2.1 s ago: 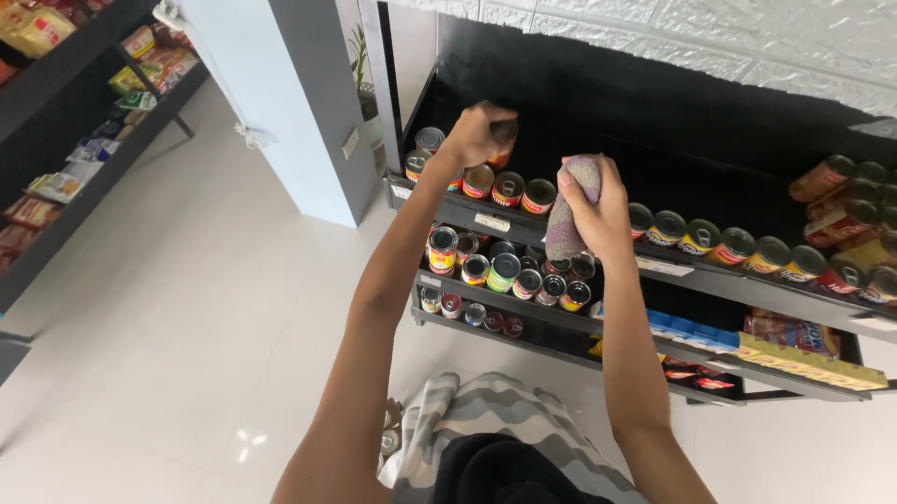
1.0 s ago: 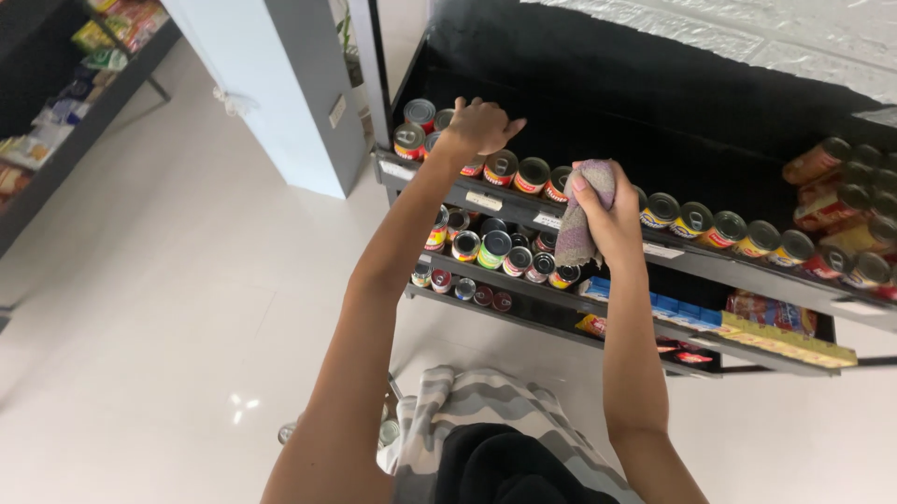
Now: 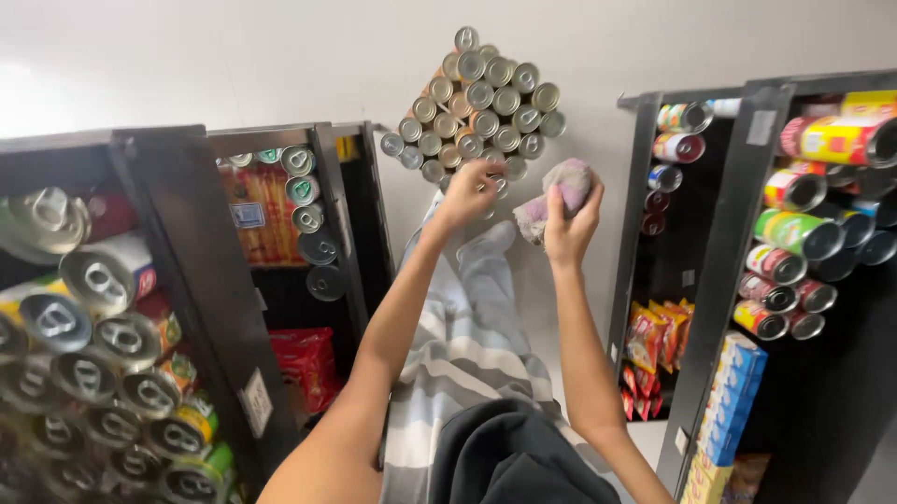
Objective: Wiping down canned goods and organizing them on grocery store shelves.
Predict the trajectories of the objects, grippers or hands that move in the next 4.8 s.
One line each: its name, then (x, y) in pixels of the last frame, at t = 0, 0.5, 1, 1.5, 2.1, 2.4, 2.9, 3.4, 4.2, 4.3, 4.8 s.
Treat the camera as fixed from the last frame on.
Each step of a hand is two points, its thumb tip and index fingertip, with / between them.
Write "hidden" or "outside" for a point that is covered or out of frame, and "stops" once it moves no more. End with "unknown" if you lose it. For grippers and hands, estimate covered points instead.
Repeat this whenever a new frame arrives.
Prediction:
purple and grey cleaning cloth: (555, 196) (522, 210) (641, 217) (863, 463) outside outside outside outside outside outside outside
yellow labelled pull-tab can: hidden hidden (542, 111) (789, 294) (885, 454) (823, 457) (866, 366) outside outside outside outside
left hand: (488, 184)/(503, 168) (470, 157)/(467, 124) (527, 66)/(578, 66) (857, 288)/(846, 261) outside outside outside outside outside outside outside
right hand: (554, 189)/(582, 170) (524, 200)/(546, 185) (643, 223)/(689, 191) (870, 463)/outside outside outside outside outside outside outside outside

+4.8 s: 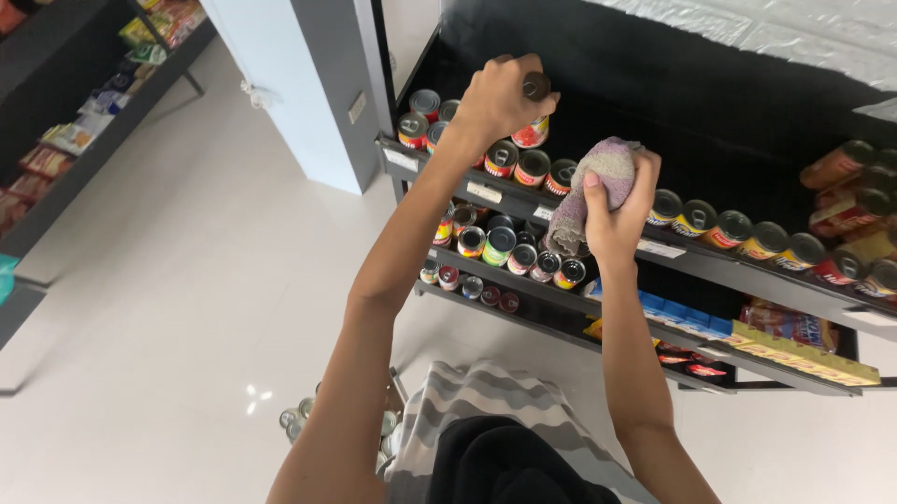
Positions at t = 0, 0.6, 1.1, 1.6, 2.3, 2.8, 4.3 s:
purple and grey cleaning cloth: (593, 189) (608, 188) (609, 192) (640, 214) (685, 245) (644, 242) (631, 229)
yellow labelled pull-tab can: (531, 112) hidden hidden hidden (503, 131) stops
left hand: (556, 95)/(535, 78) (534, 146)/(526, 118) (519, 143)/(529, 138) (538, 146)/(525, 134) (468, 90)/(464, 85) (442, 93)/(431, 99) (523, 106)/(514, 114)
right hand: (588, 172)/(616, 156) (605, 169)/(630, 152) (609, 176)/(631, 153) (643, 197)/(660, 172) (687, 232)/(699, 207) (646, 225)/(653, 211) (632, 212)/(642, 193)

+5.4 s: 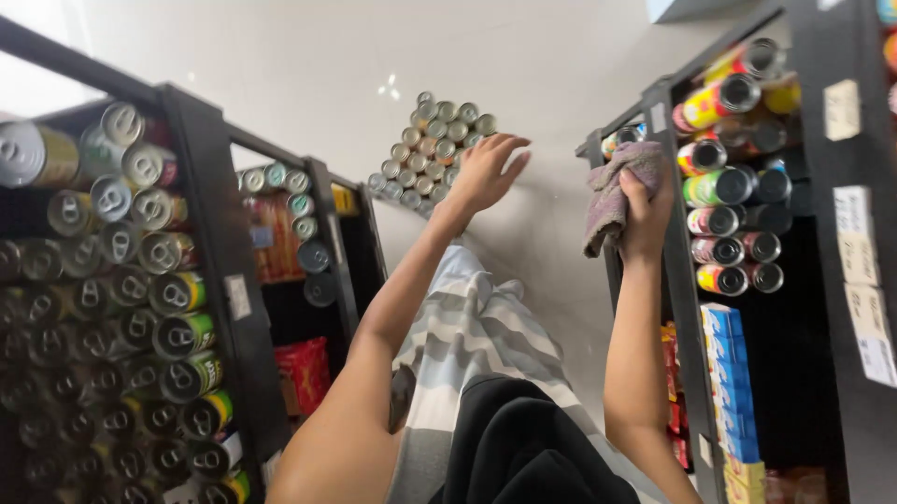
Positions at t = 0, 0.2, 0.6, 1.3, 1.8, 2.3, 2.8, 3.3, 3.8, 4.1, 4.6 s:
purple and grey cleaning cloth: (617, 190) (551, 167) (473, 165) (497, 144) (595, 179) (709, 316) (761, 377) (817, 394) outside (866, 219) outside
orange and beige labelled can: hidden hidden (400, 178) (441, 143) (559, 185) (634, 286) (669, 388) (742, 340) (825, 215) (858, 160) outside
left hand: (527, 158)/(528, 144) (439, 166)/(436, 153) (417, 201)/(411, 172) (433, 148)/(430, 127) (569, 147)/(597, 165) (657, 258)/(666, 272) (658, 407)/(719, 386) (744, 324)/(769, 279) (824, 194)/(832, 170) (859, 163)/outside outside
right hand: (628, 173)/(633, 151) (551, 150)/(556, 135) (471, 151)/(477, 150) (497, 129)/(508, 126) (603, 156)/(650, 143) (712, 305)/(769, 310) (769, 355)/(824, 361) (824, 396)/(867, 405) outside outside outside

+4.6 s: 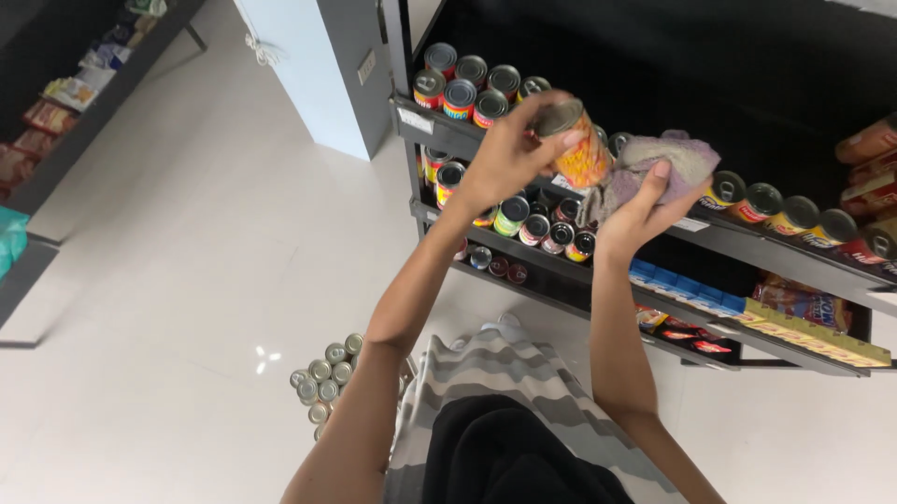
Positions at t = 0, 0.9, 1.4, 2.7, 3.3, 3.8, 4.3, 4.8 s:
purple and grey cleaning cloth: (653, 171) (708, 175) (706, 191) (475, 351) (428, 407) (439, 406) (394, 325) (474, 350)
orange and beige labelled can: (572, 141) (568, 90) (567, 96) hidden hidden hidden hidden hidden
red and cream labelled can: (404, 425) (404, 425) (404, 425) (404, 425) (397, 422) (395, 427) (399, 334) (431, 337)
left hand: (574, 139)/(567, 101) (583, 110)/(587, 89) (556, 98)/(588, 96) (362, 427)/(351, 411) (414, 420)/(374, 432) (398, 428)/(379, 423) (371, 323)/(390, 314) (401, 317)/(444, 301)
right hand: (664, 167)/(698, 149) (733, 169)/(752, 157) (733, 184)/(753, 171) (468, 338)/(467, 323) (420, 396)/(424, 388) (431, 391)/(435, 383) (392, 321)/(410, 288) (477, 342)/(498, 307)

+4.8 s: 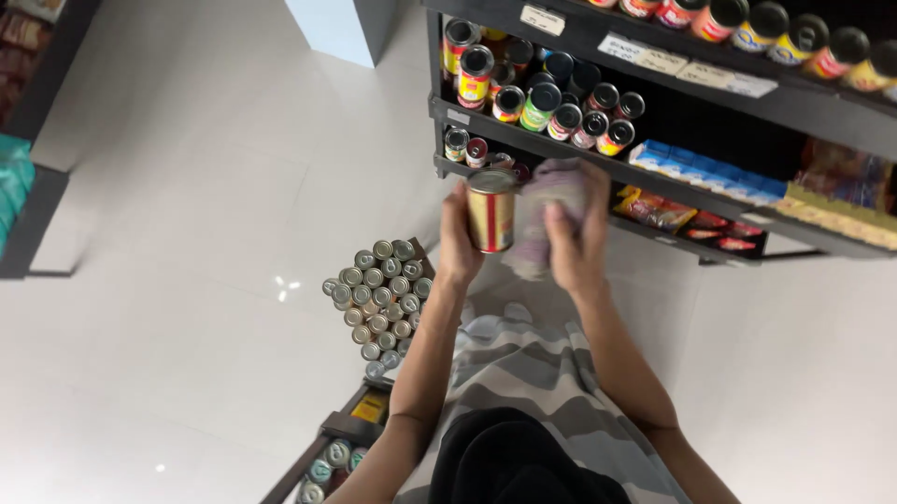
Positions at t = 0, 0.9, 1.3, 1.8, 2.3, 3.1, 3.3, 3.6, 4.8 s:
purple and grey cleaning cloth: (547, 213) (474, 241) (540, 212) (739, 205) (736, 177) (753, 63) (753, 64) (749, 68) (547, 227)
red and cream labelled can: (491, 211) (446, 212) (531, 204) (643, 193) (722, 23) outside outside outside hidden
left hand: (464, 184)/(505, 170) (424, 215)/(465, 198) (551, 260)/(544, 204) (614, 174)/(641, 159) (736, 27)/outside outside outside outside (454, 285)/(444, 262)
right hand: (552, 203)/(574, 164) (463, 237)/(481, 207) (524, 207)/(547, 173) (740, 201)/(769, 177) (759, 155)/(767, 139) (776, 34)/(797, 14) (780, 35)/(801, 16) (779, 40)/(795, 21) (539, 212)/(536, 195)

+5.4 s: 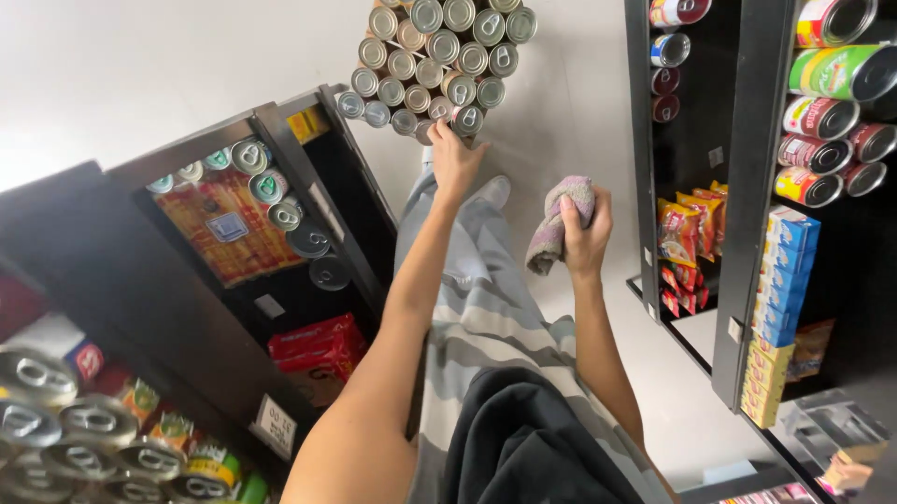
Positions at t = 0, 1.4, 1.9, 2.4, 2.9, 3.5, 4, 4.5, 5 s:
purple and grey cleaning cloth: (559, 220) (854, 446) (864, 436) outside (880, 441) (867, 470) outside outside outside
red labelled pull-tab can: (467, 122) (774, 298) (832, 325) (844, 352) (856, 379) outside outside outside outside
left hand: (488, 147)/(444, 117) (805, 260)/(813, 275) (851, 336)/(837, 299) (774, 390)/(843, 374) (892, 406)/outside outside outside outside outside
right hand: (568, 200)/(576, 193) (866, 448)/outside (883, 436)/outside outside outside (889, 475)/outside outside outside outside

